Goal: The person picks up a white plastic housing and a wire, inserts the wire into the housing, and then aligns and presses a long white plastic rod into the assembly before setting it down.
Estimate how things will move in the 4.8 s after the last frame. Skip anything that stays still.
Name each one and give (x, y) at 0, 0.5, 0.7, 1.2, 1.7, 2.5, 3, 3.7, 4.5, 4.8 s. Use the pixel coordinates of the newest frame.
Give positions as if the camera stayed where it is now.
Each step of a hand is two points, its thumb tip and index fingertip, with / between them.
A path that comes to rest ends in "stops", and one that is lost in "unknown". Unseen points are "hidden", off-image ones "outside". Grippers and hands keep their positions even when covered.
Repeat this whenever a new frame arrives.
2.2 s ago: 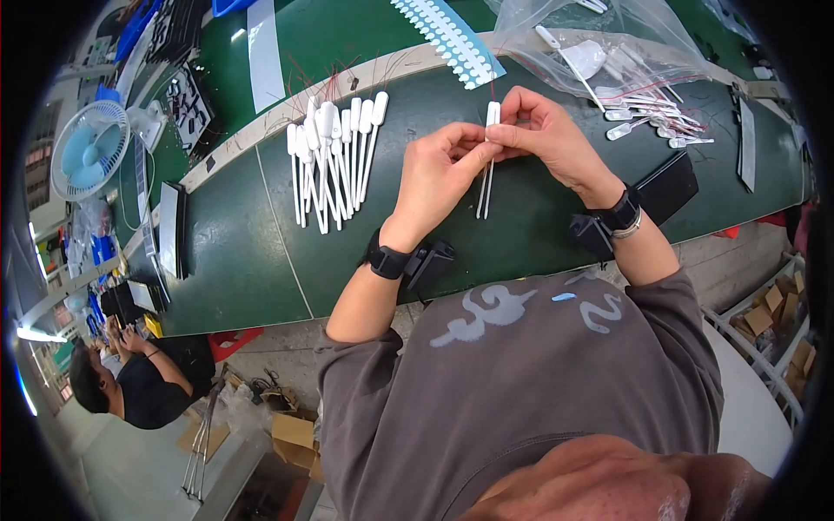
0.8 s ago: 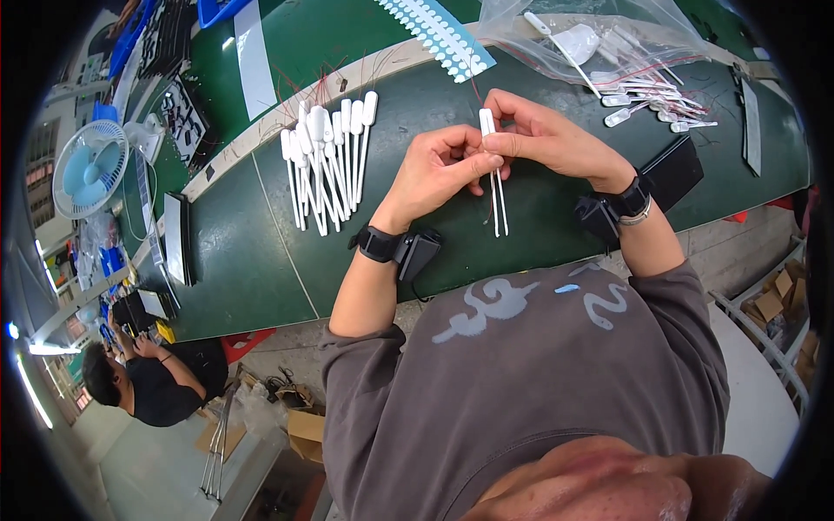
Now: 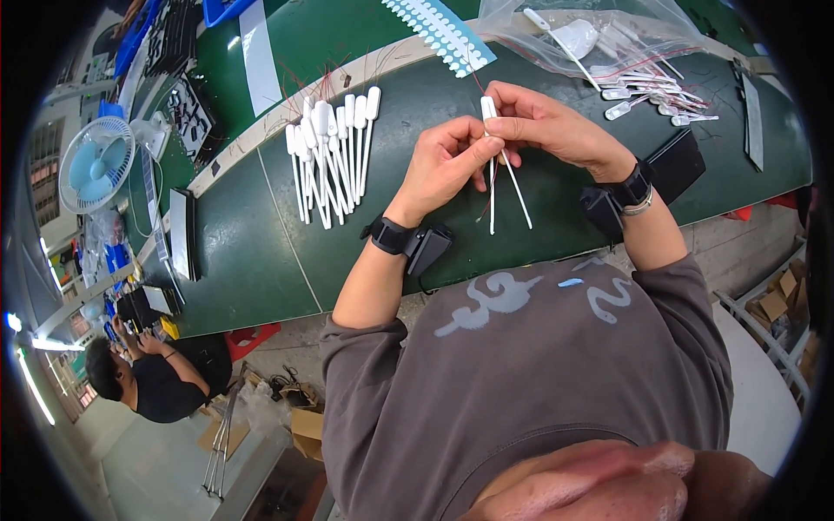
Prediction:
long white plastic housing with red wire: (498, 154) (488, 144) (491, 148) (491, 151) (478, 121) (437, 110) (438, 84) (440, 95) stops
left hand: (496, 140)/(494, 150) (488, 130)/(489, 142) (487, 127)/(492, 142) (475, 113)/(492, 136) (479, 123)/(489, 140) (416, 96)/(449, 129) (353, 83)/(439, 97) (445, 104)/(448, 100) (442, 102)/(444, 92) (404, 91)/(408, 75)
right hand: (490, 125)/(489, 127) (487, 112)/(485, 120) (487, 106)/(487, 119) (485, 98)/(490, 122) (501, 81)/(496, 96) (491, 113)/(473, 94) (491, 105)/(478, 96) (489, 108)/(475, 111) stops

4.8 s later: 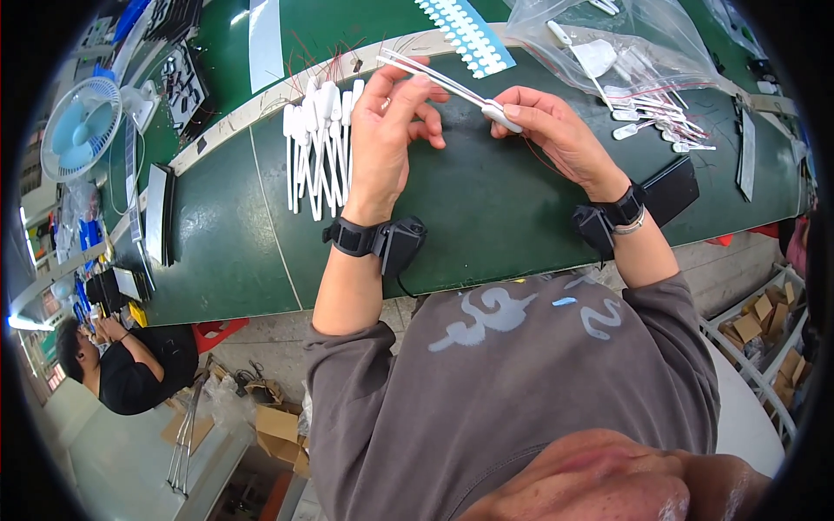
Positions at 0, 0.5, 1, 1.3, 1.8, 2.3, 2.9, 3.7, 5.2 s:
long white plastic housing with red wire: (463, 91) (462, 89) (462, 95) (462, 96) (464, 97) (464, 97) (471, 98) (466, 101) (485, 107)
left hand: (425, 80)/(428, 65) (382, 70)/(384, 56) (383, 72)/(376, 59) (383, 73)/(374, 60) (386, 73)/(381, 63) (396, 75)/(392, 65) (395, 80)/(393, 69) (424, 76)/(445, 72) (442, 96)/(439, 95)
right hand: (510, 109)/(489, 114) (509, 106)/(491, 111) (507, 109)/(485, 110) (507, 111)/(484, 113) (508, 106)/(478, 125) (505, 107)/(483, 129) (510, 107)/(494, 131) (509, 108)/(493, 133) (501, 121)/(490, 108)

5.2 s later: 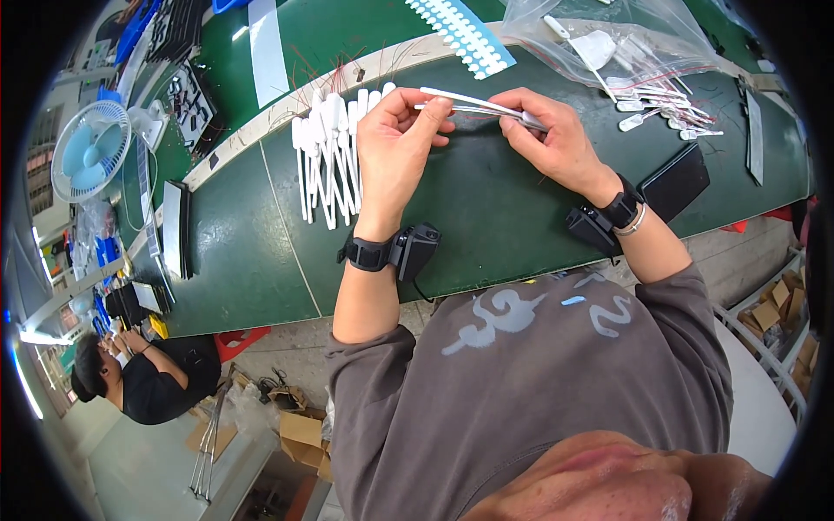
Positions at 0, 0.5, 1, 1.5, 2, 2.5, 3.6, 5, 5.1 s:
long white plastic housing with red wire: (489, 108) (496, 107) (496, 106) (495, 102) (496, 99) (499, 93) (511, 79) (520, 78) (521, 76)
left hand: (444, 100)/(442, 99) (450, 102)/(447, 99) (458, 122)/(455, 104) (452, 113)/(446, 101) (452, 106)/(439, 127) (434, 90)/(456, 140) (468, 110)/(451, 111) (495, 127)/(496, 125) (516, 143)/(521, 146)
right hand: (505, 121)/(494, 109) (506, 117)/(503, 110) (505, 117)/(504, 112) (506, 112)/(506, 107) (509, 110)/(508, 103) (511, 105)/(509, 96) (516, 97)/(510, 91) (533, 74)/(506, 68) (536, 71)/(511, 64)

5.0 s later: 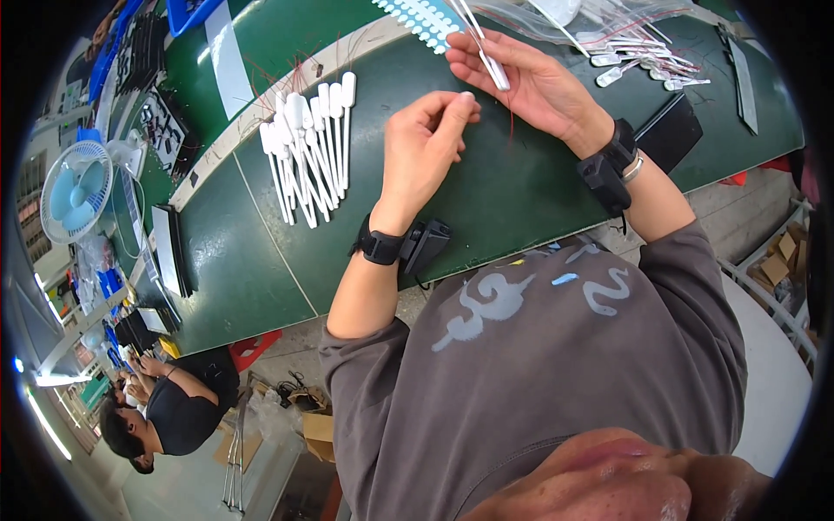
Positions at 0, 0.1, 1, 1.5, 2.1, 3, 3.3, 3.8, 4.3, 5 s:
long white plastic housing with red wire: (480, 46) (480, 43) (493, 30) (472, 22) (489, 5) (485, 7) (483, 6) (487, 7) outside (491, 2)
left hand: (460, 100)/(462, 98) (485, 113)/(493, 115) (505, 126)/(521, 141) (470, 103)/(492, 112) (466, 107)/(469, 100) (470, 115)/(468, 111) (472, 118)/(470, 113) (475, 118)/(471, 112) (474, 107)/(479, 108) (483, 117)/(478, 120)
right hand: (492, 39)/(463, 38) (494, 36)/(468, 33) (497, 34)/(469, 34) (493, 42)/(445, 43) (500, 35)/(459, 24) (496, 38)/(453, 24) (494, 39)/(453, 24) (497, 38)/(457, 25) (508, 27)/(466, 14) (502, 35)/(462, 24)

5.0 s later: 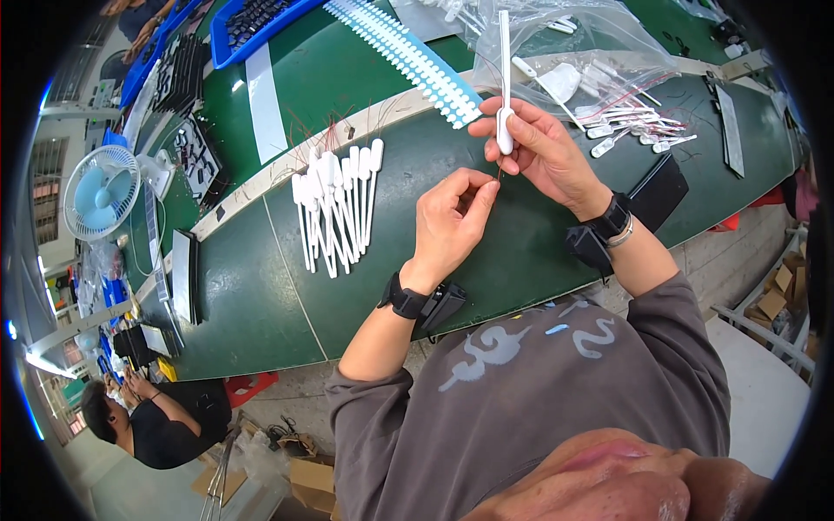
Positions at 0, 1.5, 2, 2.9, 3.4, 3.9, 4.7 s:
long white plastic housing with red wire: (506, 86) (447, 161) (456, 165) (515, 89) (510, 93) (503, 92) (456, 152)
left hand: (493, 189)/(489, 192) (383, 139)/(392, 136) (392, 141)/(388, 138) (475, 176)/(480, 169) (489, 187)/(492, 186) (479, 181)/(485, 176) (398, 141)/(403, 141)
right hand: (514, 118)/(480, 105) (480, 175)/(455, 186) (483, 165)/(464, 184) (521, 115)/(495, 108) (515, 117)/(491, 110) (514, 119)/(489, 119) (485, 158)/(477, 175)

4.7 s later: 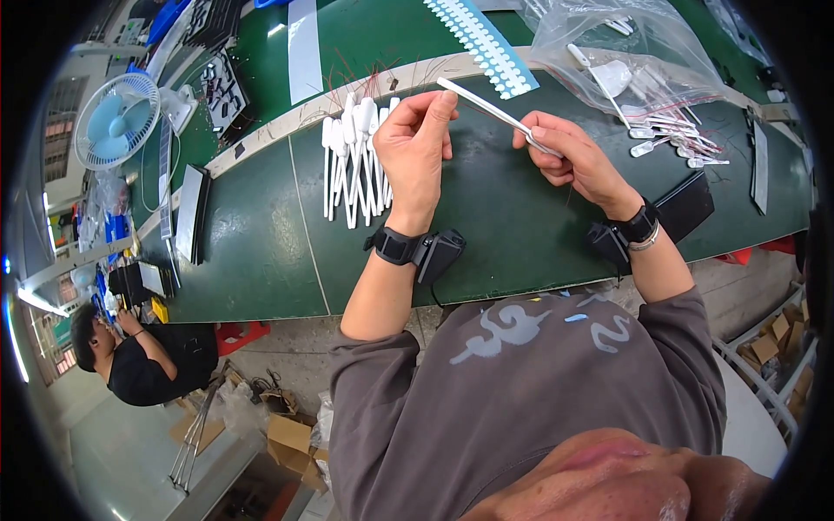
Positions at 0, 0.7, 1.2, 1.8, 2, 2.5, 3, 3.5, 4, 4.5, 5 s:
long white plastic housing with red wire: (504, 119) (507, 124) (512, 128) (509, 128) (508, 126) (513, 132) (512, 129) (513, 127) (516, 123) (507, 128) (511, 134)
left hand: (447, 96)/(451, 98) (462, 105)/(454, 97) (474, 114)/(455, 100) (469, 108)/(457, 94) (470, 107)/(465, 101) (466, 116)/(466, 115) (455, 121)/(463, 107) (458, 112)/(466, 101) (454, 107)/(466, 97) (455, 106)/(465, 101) (468, 108)/(477, 102)
right hand: (533, 131)/(521, 147) (526, 133)/(513, 140) (532, 138)/(521, 142) (530, 140)/(521, 140) (528, 138)/(520, 134) (531, 139)/(528, 136) (531, 138)/(525, 135) (532, 138)/(523, 127) (532, 132)/(523, 122) (529, 129)/(514, 151) (526, 133)/(510, 160)

